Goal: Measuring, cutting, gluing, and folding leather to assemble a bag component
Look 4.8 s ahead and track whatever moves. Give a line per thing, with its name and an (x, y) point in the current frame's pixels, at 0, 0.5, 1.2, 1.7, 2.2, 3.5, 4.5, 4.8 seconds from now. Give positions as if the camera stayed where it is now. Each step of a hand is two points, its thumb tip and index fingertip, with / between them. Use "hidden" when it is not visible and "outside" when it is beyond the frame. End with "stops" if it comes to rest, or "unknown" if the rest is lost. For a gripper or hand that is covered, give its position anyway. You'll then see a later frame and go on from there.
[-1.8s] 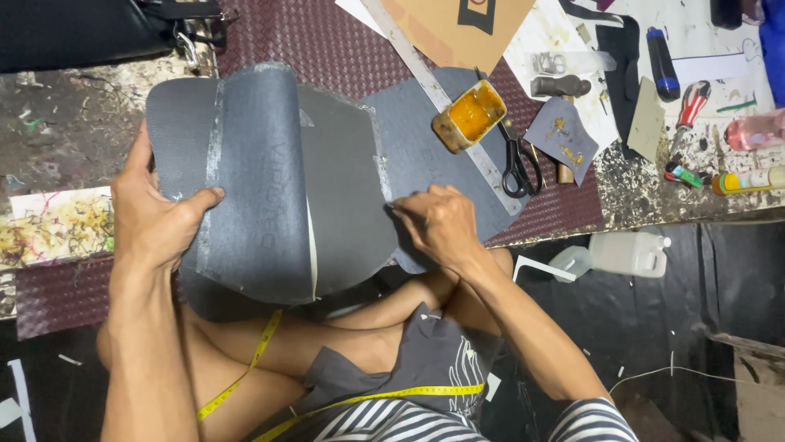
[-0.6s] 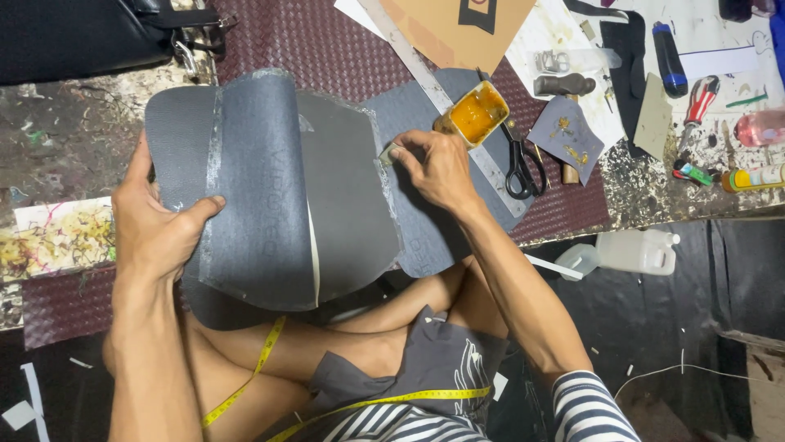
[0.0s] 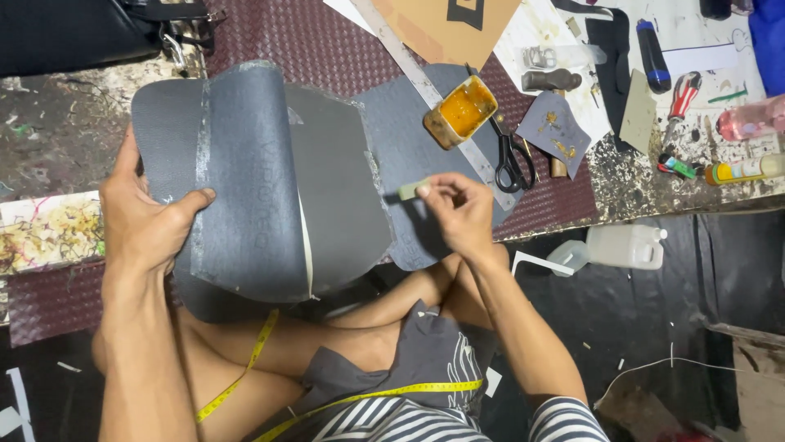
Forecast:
dark grey-black leather panel: (263, 188) (261, 193) (263, 191) (261, 189) (255, 185) (252, 175) (245, 166) (244, 166)
small pale glue spreader: (411, 190) (392, 200) (425, 191) (451, 185) (396, 213) hidden (397, 192) (403, 184)
left hand: (201, 200)/(147, 115) (200, 202)/(143, 116) (203, 203)/(144, 122) (203, 199)/(147, 120) (202, 194)/(143, 118) (200, 201)/(149, 140) (209, 204)/(162, 170) (212, 202)/(158, 169)
right hand: (419, 193)/(421, 184) (395, 198)/(394, 198) (458, 100)/(457, 95) (458, 183)/(458, 178) (399, 211)/(403, 214) (470, 95)/(469, 95) (405, 193)/(405, 194) (410, 181)/(413, 183)

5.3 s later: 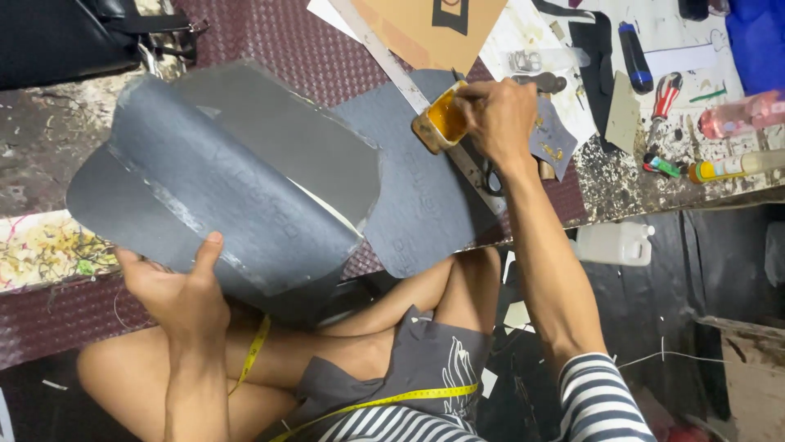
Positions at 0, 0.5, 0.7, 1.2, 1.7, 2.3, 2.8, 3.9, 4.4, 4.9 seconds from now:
small pale glue spreader: (420, 183) (445, 167) (392, 186) (367, 209) (378, 175) (434, 148) (475, 128) (375, 207) (352, 220) (349, 222)
right hand: (460, 95)/(458, 88) (458, 162)/(459, 165) (407, 186)/(410, 186) (379, 213)/(383, 214) (389, 178)/(391, 173) (448, 102)/(447, 99) (487, 120)/(487, 123) (391, 204)/(395, 206) (373, 226)/(370, 223) (368, 226)/(369, 226)

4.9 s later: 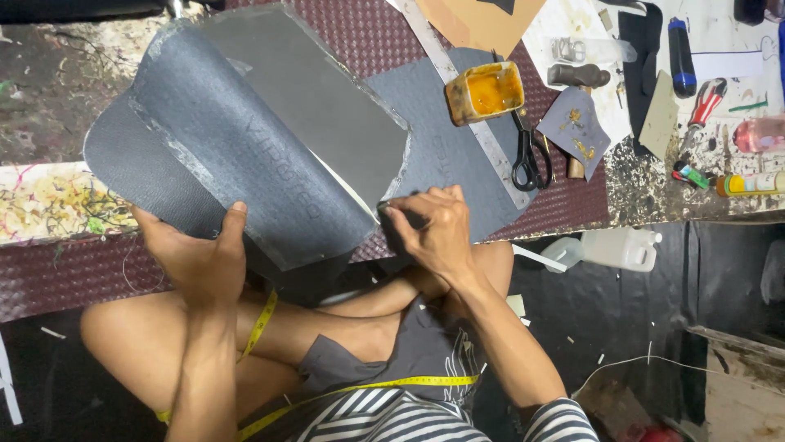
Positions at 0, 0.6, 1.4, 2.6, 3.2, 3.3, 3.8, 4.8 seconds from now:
dark grey-black leather panel: (249, 141) (249, 141) (180, 180) (215, 226) (382, 223) (379, 223) (369, 224) (366, 231)
small pale glue spreader: (383, 206) (407, 179) (490, 180) (610, 163) (595, 165) stops
left hand: (236, 211)/(157, 172) (238, 212)/(161, 174) (161, 257)/(64, 217) (216, 338)/(189, 310) (354, 298)/(357, 288) (345, 297)/(344, 287) (356, 302)/(371, 304) (349, 322)/(354, 338)
right hand: (390, 208)/(390, 208) (413, 180)/(416, 177) (502, 187)/(505, 184) (615, 196)/(628, 184) (477, 292)/(496, 266) (476, 291)/(499, 264) (470, 277)/(494, 257) (433, 266)/(451, 232)

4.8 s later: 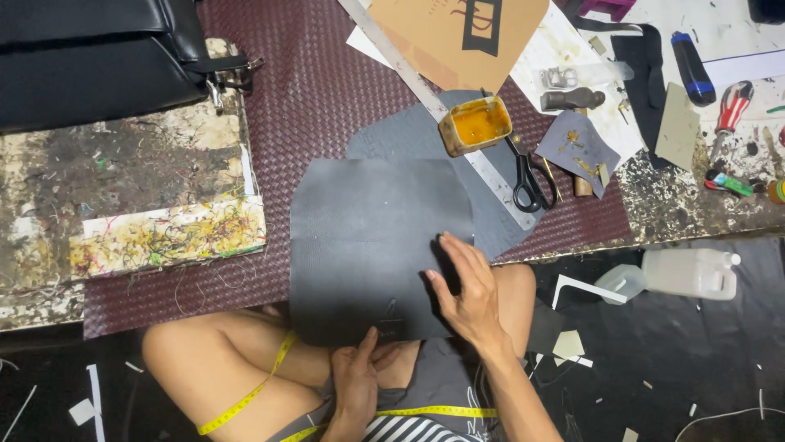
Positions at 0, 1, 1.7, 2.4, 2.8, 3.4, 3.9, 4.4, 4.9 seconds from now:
left hand: (372, 335)/(377, 351) (360, 336)/(382, 353) (376, 186)/(361, 152) (392, 216)/(381, 174) (363, 217)/(350, 175) (390, 193)/(377, 159) (388, 203)/(377, 158) (358, 197)/(337, 157) (364, 215)/(333, 173)
right hand: (429, 272)/(440, 240) (321, 254)/(308, 196) (371, 201)/(369, 154) (405, 200)/(416, 160) (425, 224)/(444, 178) (410, 209)/(415, 173) (382, 205)/(383, 160) (427, 199)/(444, 161) (436, 200)/(450, 161)

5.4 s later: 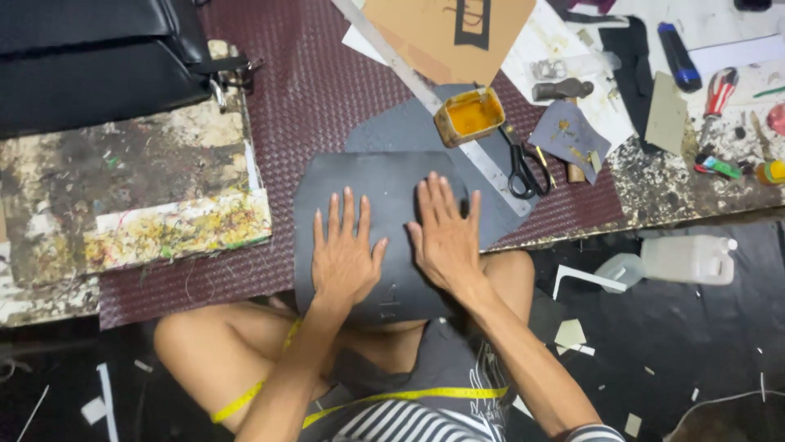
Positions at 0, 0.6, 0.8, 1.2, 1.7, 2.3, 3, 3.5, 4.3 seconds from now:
dark grey-black leather panel: (384, 238) (382, 230) (391, 225) stops
left hand: (384, 236)/(364, 194) (362, 250)/(338, 210) (389, 249)/(370, 208) (444, 219)/(458, 191) (452, 216)/(464, 191) (457, 216)/(462, 174) (434, 176)/(444, 145) (398, 168)/(392, 133) (364, 213)/(327, 176)
right hand: (404, 224)/(415, 182) (473, 283)/(480, 277) (478, 277)/(485, 268) (435, 254)/(453, 215) (442, 246)/(469, 212) (453, 235)/(467, 206) (437, 193)/(450, 162) (415, 169)/(424, 132) (395, 176)/(415, 131)

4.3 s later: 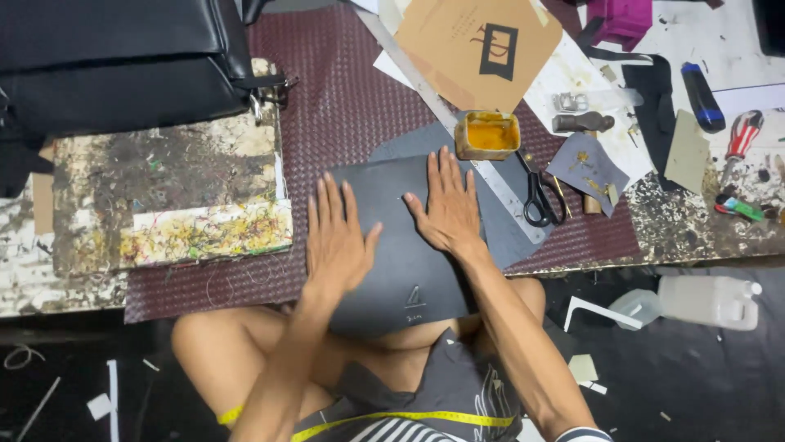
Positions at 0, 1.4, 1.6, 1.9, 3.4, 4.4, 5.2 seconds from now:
dark grey-black leather panel: (395, 246) (441, 278) (446, 294) (459, 279) (434, 328) (445, 300) (434, 290)
left hand: (378, 227)/(346, 190) (329, 256)/(342, 257) (324, 272)/(341, 271) (338, 286)/(349, 263) (316, 272)/(297, 239) (345, 286)/(315, 203) (317, 248)/(340, 234)
right hand: (409, 193)/(431, 154) (550, 280)/(544, 268) (560, 278)/(550, 276) (587, 273)/(572, 267) (562, 372)/(576, 266) (535, 291)/(546, 253) (543, 255)/(546, 233)

